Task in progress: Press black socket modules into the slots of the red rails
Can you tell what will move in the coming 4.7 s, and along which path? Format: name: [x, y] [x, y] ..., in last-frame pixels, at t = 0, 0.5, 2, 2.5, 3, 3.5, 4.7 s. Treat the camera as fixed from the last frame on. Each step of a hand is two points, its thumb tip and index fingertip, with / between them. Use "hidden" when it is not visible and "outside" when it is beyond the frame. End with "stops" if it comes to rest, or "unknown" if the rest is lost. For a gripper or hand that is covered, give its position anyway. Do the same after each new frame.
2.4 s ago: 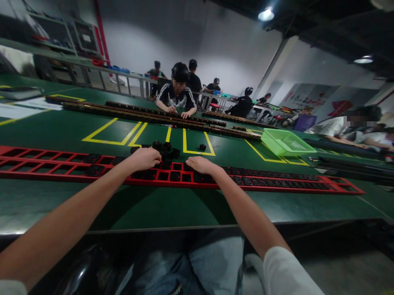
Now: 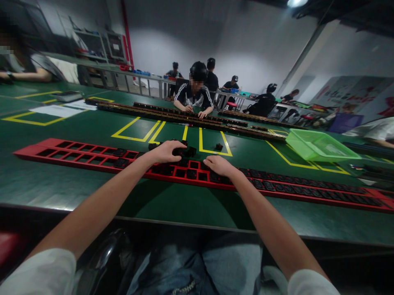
black socket module: [179, 152] [177, 157] [183, 162] stops
left hand: [180, 157]/[187, 149] [181, 163]/[180, 158] [179, 148]/[179, 152] [179, 156]/[175, 161] [175, 161]/[176, 162] [183, 157]/[181, 160] [175, 153]/[172, 159]

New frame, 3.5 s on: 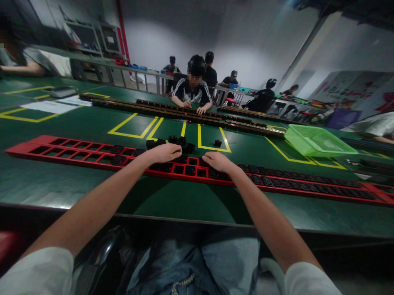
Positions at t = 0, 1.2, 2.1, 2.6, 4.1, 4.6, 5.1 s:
black socket module: hidden hidden [199, 146] [195, 152] [194, 158] [193, 159] [191, 161]
left hand: [181, 154]/[180, 157] [174, 150]/[170, 156] [173, 149]/[170, 155] [172, 150]/[169, 155] [172, 150]/[169, 155] [172, 150]/[169, 155] [166, 142]/[162, 140]
right hand: [202, 157]/[206, 164] [202, 155]/[204, 159] [202, 152]/[194, 143] [202, 158]/[190, 153] [195, 162]/[188, 154] [195, 161]/[189, 158] [193, 161]/[189, 163]

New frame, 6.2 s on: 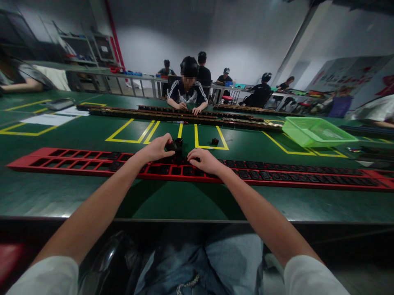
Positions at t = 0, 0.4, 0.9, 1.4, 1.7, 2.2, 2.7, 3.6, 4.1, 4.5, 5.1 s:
black socket module: [171, 147] [175, 156] [176, 166] [177, 166] [177, 167] [175, 170] [175, 170] hidden hidden hidden hidden
black socket module: hidden hidden hidden hidden hidden hidden [162, 150] [180, 154] [191, 156] [197, 166] [198, 169]
left hand: [173, 153]/[170, 145] [180, 165]/[181, 155] [175, 177]/[182, 167] [176, 175]/[182, 166] [181, 172]/[181, 164] [176, 171]/[176, 160] [161, 153]/[163, 151] [186, 162]/[186, 151] [187, 159]/[191, 150] [187, 161]/[190, 157] [187, 162]/[190, 158]
right hand: [189, 161]/[187, 164] [189, 161]/[188, 163] [189, 161]/[187, 163] [189, 161]/[187, 163] [190, 161]/[188, 163] [189, 161]/[187, 163] [189, 161]/[187, 163] [188, 159]/[190, 157] [194, 160]/[191, 151] [201, 170]/[193, 163] [202, 177]/[202, 167]

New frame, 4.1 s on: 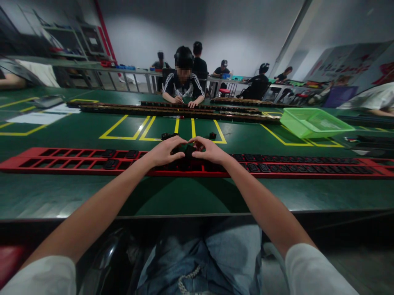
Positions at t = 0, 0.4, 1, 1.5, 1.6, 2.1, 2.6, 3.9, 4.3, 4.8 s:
black socket module: [188, 151] [195, 161] [196, 164] [196, 164] [197, 164] [196, 166] [196, 166] hidden hidden hidden
black socket module: hidden [165, 137] [165, 137] [165, 137] [165, 137] [167, 140] [167, 143] [139, 141] [142, 145] [140, 152]
left hand: [185, 154]/[188, 145] [185, 156]/[187, 152] [184, 157]/[187, 153] [184, 158]/[187, 153] [184, 158]/[187, 154] [170, 141]/[173, 141] [173, 147]/[172, 144] [146, 145]/[148, 138] [145, 150]/[153, 140] [141, 156]/[156, 136]
right hand: [191, 154]/[188, 145] [199, 165]/[190, 157] [200, 172]/[199, 162] [201, 172]/[200, 162] [198, 172]/[198, 163] [197, 151]/[197, 150] [195, 152]/[195, 154] stops

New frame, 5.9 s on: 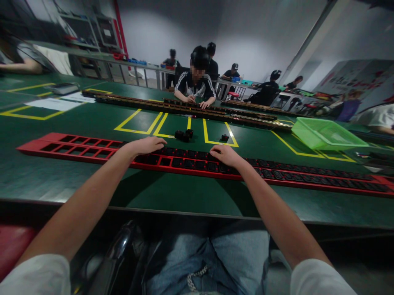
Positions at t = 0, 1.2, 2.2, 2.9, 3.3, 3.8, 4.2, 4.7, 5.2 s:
black socket module: [180, 135] [180, 135] [176, 135] [196, 143] [196, 144] [196, 141] [193, 142] [190, 142] [183, 144]
left hand: [163, 146]/[166, 145] [166, 143]/[161, 150] [153, 133]/[155, 141] [155, 133]/[155, 139] [158, 139]/[158, 142] [166, 144]/[168, 141] [172, 146]/[175, 135] [175, 149]/[180, 135] [177, 148]/[183, 137]
right hand: [210, 152]/[209, 155] [227, 122]/[226, 128] [170, 136]/[172, 131] [197, 146]/[198, 141] [192, 144]/[202, 151] [190, 142]/[197, 140] [190, 148]/[193, 141] [189, 148]/[186, 139] [186, 152]/[185, 143]

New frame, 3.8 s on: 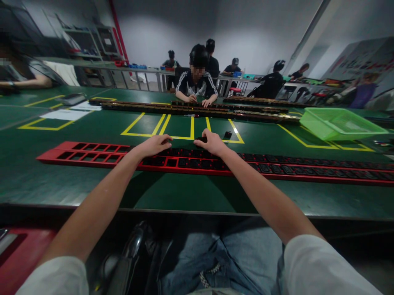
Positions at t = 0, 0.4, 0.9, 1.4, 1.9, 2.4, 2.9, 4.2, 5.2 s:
black socket module: [201, 141] [198, 141] [194, 142] [188, 144] [185, 146] [174, 142] [150, 136] [139, 148] hidden
left hand: [171, 145]/[173, 142] [177, 147]/[179, 136] [180, 149]/[184, 136] [182, 149]/[187, 137] [182, 149]/[181, 142] [175, 146]/[178, 138] [152, 142]/[153, 134] [146, 149]/[145, 148] [154, 147]/[147, 150]
right hand: [194, 142]/[201, 139] [195, 148]/[198, 141] [193, 148]/[190, 139] [191, 152]/[189, 143] [192, 150]/[188, 143] [192, 147]/[188, 138] [193, 147]/[189, 141] [193, 147]/[193, 150] [207, 146]/[207, 144]

